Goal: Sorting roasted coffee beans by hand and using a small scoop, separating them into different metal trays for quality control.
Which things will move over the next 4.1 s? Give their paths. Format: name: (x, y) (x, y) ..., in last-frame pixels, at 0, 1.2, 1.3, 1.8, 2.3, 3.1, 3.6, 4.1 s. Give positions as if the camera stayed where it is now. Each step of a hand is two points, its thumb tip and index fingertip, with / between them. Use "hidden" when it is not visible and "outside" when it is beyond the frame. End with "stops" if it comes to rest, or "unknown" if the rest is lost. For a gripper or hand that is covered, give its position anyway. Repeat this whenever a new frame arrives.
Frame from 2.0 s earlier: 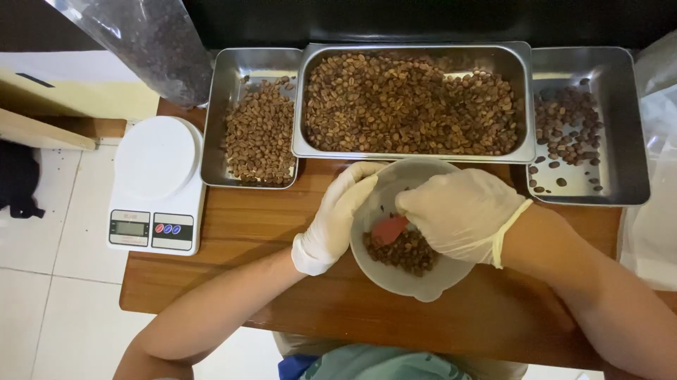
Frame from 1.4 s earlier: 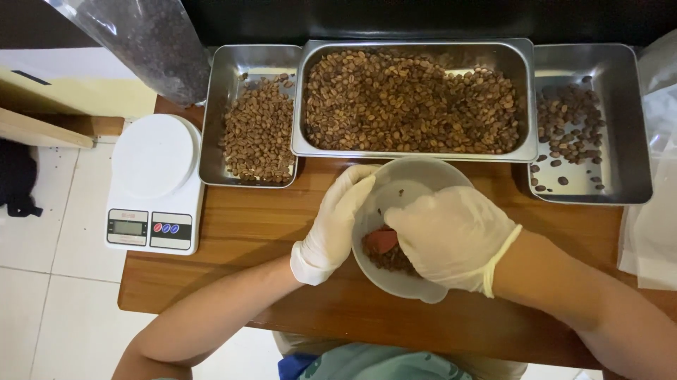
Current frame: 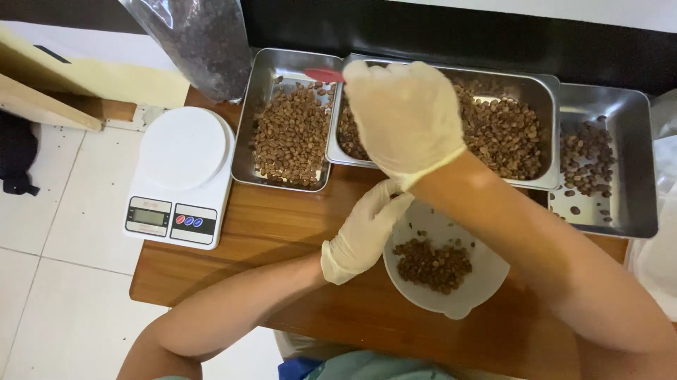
small red scoop: (328, 75) (452, 244) (451, 243) (441, 253) (433, 258) (436, 256) (438, 252) (440, 257)
left hand: (410, 194)/(420, 204) (412, 192)/(422, 197) (410, 192)/(420, 197) (406, 192)/(423, 191) (409, 192)/(428, 192) (405, 193)/(423, 195) stops
right hand: (363, 83)/(374, 104) (483, 235)/(480, 242) (491, 233)/(482, 234) (453, 245)/(467, 241) (447, 244)/(456, 245) (450, 245)/(463, 248) (453, 239)/(468, 246) (455, 243)/(468, 249)

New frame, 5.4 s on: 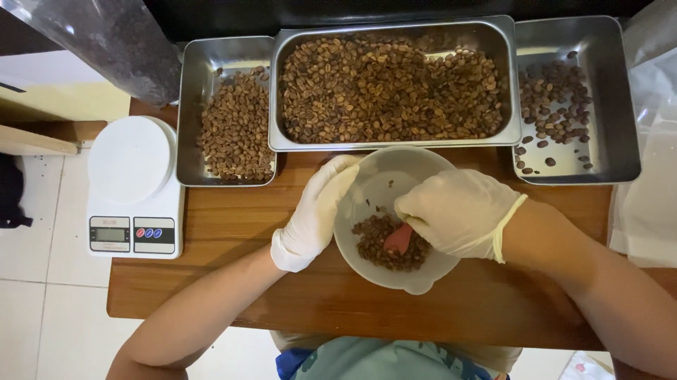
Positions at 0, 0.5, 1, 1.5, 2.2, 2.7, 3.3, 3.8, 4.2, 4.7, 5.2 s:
small red scoop: (400, 239) (414, 222) (242, 100) (432, 171) (435, 238) (408, 173) (413, 166) (424, 176) (395, 189) (383, 199) (616, 72)
left hand: (350, 171)/(370, 174) (360, 169)/(378, 172) (355, 168)/(373, 168) (357, 169)/(374, 168) (354, 169)/(372, 167) (352, 167)/(376, 161) (352, 166)/(374, 160) (352, 163)/(372, 163) (355, 167)/(373, 166) (356, 168)/(376, 164) (361, 170)/(379, 171)
right hand: (412, 220)/(424, 228) (432, 192)/(442, 217) (268, 78)/(277, 102) (471, 156)/(462, 155) (447, 220)/(443, 203) (433, 177)/(436, 170) (459, 171)/(453, 176) (466, 197)/(457, 210) (424, 195)/(430, 209) (404, 194)/(414, 211) (657, 94)/(632, 115)

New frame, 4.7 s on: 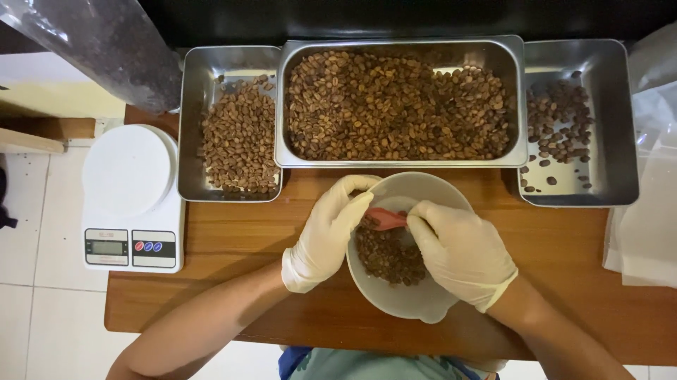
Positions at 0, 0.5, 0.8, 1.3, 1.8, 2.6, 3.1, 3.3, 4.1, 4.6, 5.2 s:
small red scoop: (389, 218) (620, 103) (549, 122) (417, 198) (403, 216) (400, 216) (389, 213) (385, 223) (394, 219) (383, 234) (383, 254)
right hand: (410, 215)/(419, 231) (660, 128)/(633, 144) (592, 134)/(576, 157) (478, 209)/(456, 207) (457, 217)/(442, 227) (427, 216)/(440, 229) (423, 210)/(430, 222) (419, 216)/(424, 225) (422, 216)/(434, 228) (410, 227)/(422, 235) (405, 232)/(417, 245)

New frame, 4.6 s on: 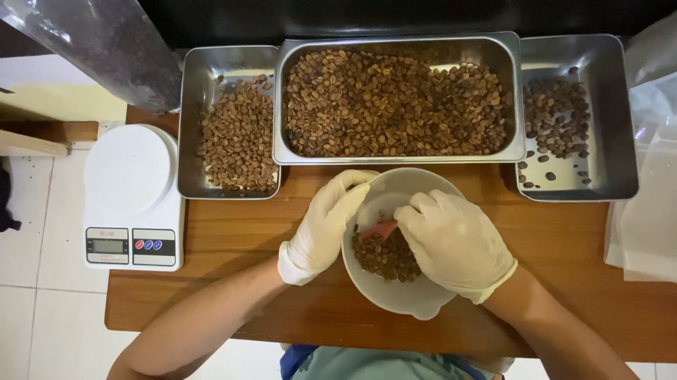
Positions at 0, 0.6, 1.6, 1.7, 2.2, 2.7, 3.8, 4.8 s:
small red scoop: (381, 230) (381, 249) (460, 168) (416, 197) (400, 209) (457, 238) (404, 254) (630, 109)
right hand: (408, 222)/(420, 230) (402, 227)/(415, 240) (510, 162)/(497, 158) (459, 187)/(450, 188) (432, 196)/(430, 200) (476, 215)/(497, 237) (417, 235)/(437, 253) outside/(661, 125)

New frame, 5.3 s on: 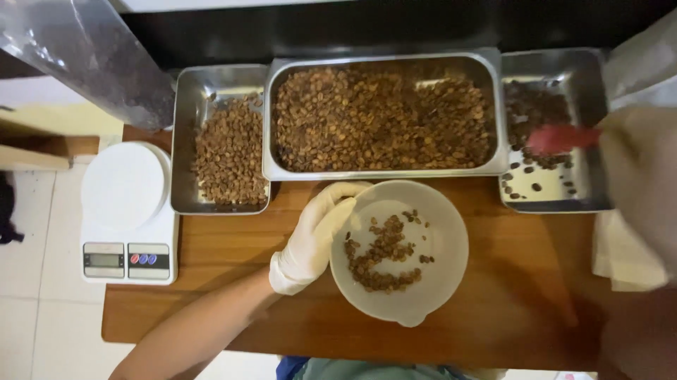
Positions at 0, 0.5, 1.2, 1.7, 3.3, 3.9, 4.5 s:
small red scoop: (561, 138) (425, 232) (422, 244) (367, 228) (583, 114) (546, 130) (408, 205)
right hand: (606, 133)/(589, 150) (476, 240)/(476, 233) (467, 232)/(470, 241) (409, 206)/(409, 224) (630, 107)/(626, 109) (588, 134)/(582, 137) (454, 212)/(456, 214)

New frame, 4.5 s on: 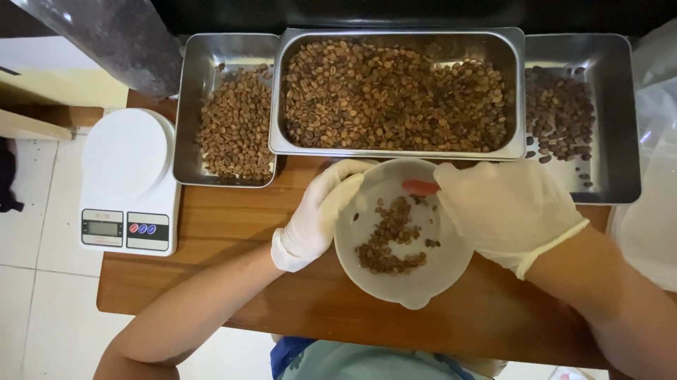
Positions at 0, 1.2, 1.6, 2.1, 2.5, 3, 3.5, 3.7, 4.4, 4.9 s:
small red scoop: (421, 187) (370, 239) (364, 239) (375, 219) (367, 243) (365, 240) (388, 252) (398, 265) (527, 167) (584, 142)
right hand: (469, 196)/(471, 199) (405, 226)/(411, 236) (402, 217)/(405, 234) (415, 205)/(424, 225) (409, 219)/(410, 238) (404, 223)/(407, 237) (419, 236)/(417, 243) (425, 253)/(427, 250) (574, 146)/(564, 150) (666, 130)/(638, 143)

